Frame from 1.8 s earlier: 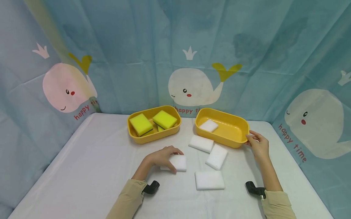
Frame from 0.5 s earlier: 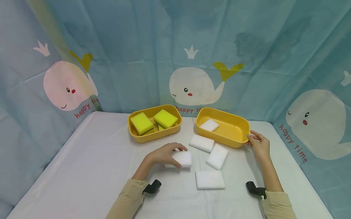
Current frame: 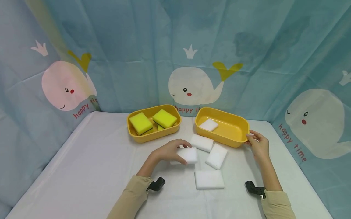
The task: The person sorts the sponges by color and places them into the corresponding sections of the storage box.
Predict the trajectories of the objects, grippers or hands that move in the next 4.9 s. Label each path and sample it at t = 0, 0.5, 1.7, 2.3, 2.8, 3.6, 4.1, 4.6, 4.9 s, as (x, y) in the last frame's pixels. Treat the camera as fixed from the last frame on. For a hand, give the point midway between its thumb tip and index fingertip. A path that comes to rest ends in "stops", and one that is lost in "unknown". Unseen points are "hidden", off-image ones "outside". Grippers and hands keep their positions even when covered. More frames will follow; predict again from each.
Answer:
white rectangular sponge: (185, 156) (193, 150) (209, 143) (216, 140) (220, 133) (227, 127) (229, 124) (232, 122) (233, 121)
left hand: (186, 157) (193, 151) (208, 143) (215, 140) (218, 134) (226, 126) (228, 123) (231, 124) (232, 121)

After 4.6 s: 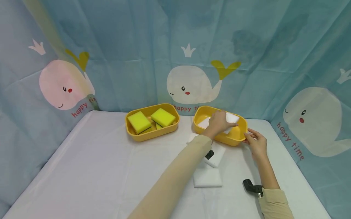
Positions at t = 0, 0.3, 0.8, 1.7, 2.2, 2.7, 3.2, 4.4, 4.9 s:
white rectangular sponge: (230, 120) (231, 120) (227, 130) stops
left hand: (229, 123) (230, 120) (231, 117) (225, 118) (223, 125) (218, 134) (214, 145) (210, 163) (208, 172)

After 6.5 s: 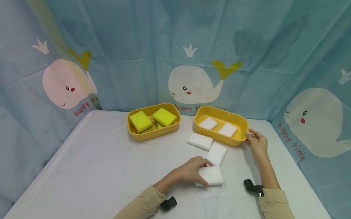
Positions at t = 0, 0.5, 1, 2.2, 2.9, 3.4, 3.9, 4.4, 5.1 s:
white rectangular sponge: (210, 176) (210, 174) (211, 172) (212, 154) (213, 144) (213, 135) (212, 128) (211, 124) (210, 117)
left hand: (208, 178) (208, 175) (208, 174) (208, 156) (210, 145) (209, 136) (208, 129) (206, 124) (207, 118)

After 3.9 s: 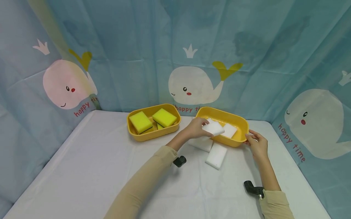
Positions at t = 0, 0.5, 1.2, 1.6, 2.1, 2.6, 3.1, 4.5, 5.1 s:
white rectangular sponge: (212, 128) (211, 124) (210, 118) (212, 116) (212, 114) (211, 123) stops
left hand: (208, 130) (206, 125) (207, 119) (208, 117) (209, 116) (209, 116) (207, 120) (197, 131) (197, 139)

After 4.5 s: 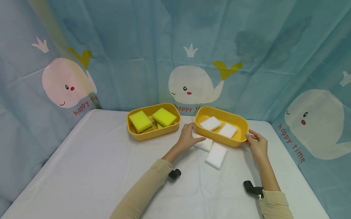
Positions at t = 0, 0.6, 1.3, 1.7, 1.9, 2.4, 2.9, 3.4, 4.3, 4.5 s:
white rectangular sponge: (202, 144) (201, 143) (200, 143) (198, 142) (197, 142) (196, 142) (198, 141) (203, 138) (214, 132) (217, 131)
left hand: (197, 131) (197, 138) (193, 142) (191, 142) (190, 142) (189, 141) (189, 140) (194, 138) (205, 134) (208, 133)

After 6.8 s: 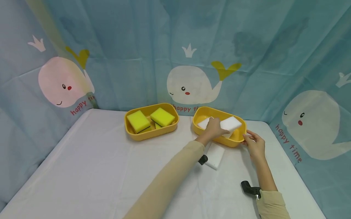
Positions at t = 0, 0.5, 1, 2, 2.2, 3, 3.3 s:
left hand: (223, 130) (222, 131) (221, 129) (218, 131) (217, 133) (215, 145) (215, 151)

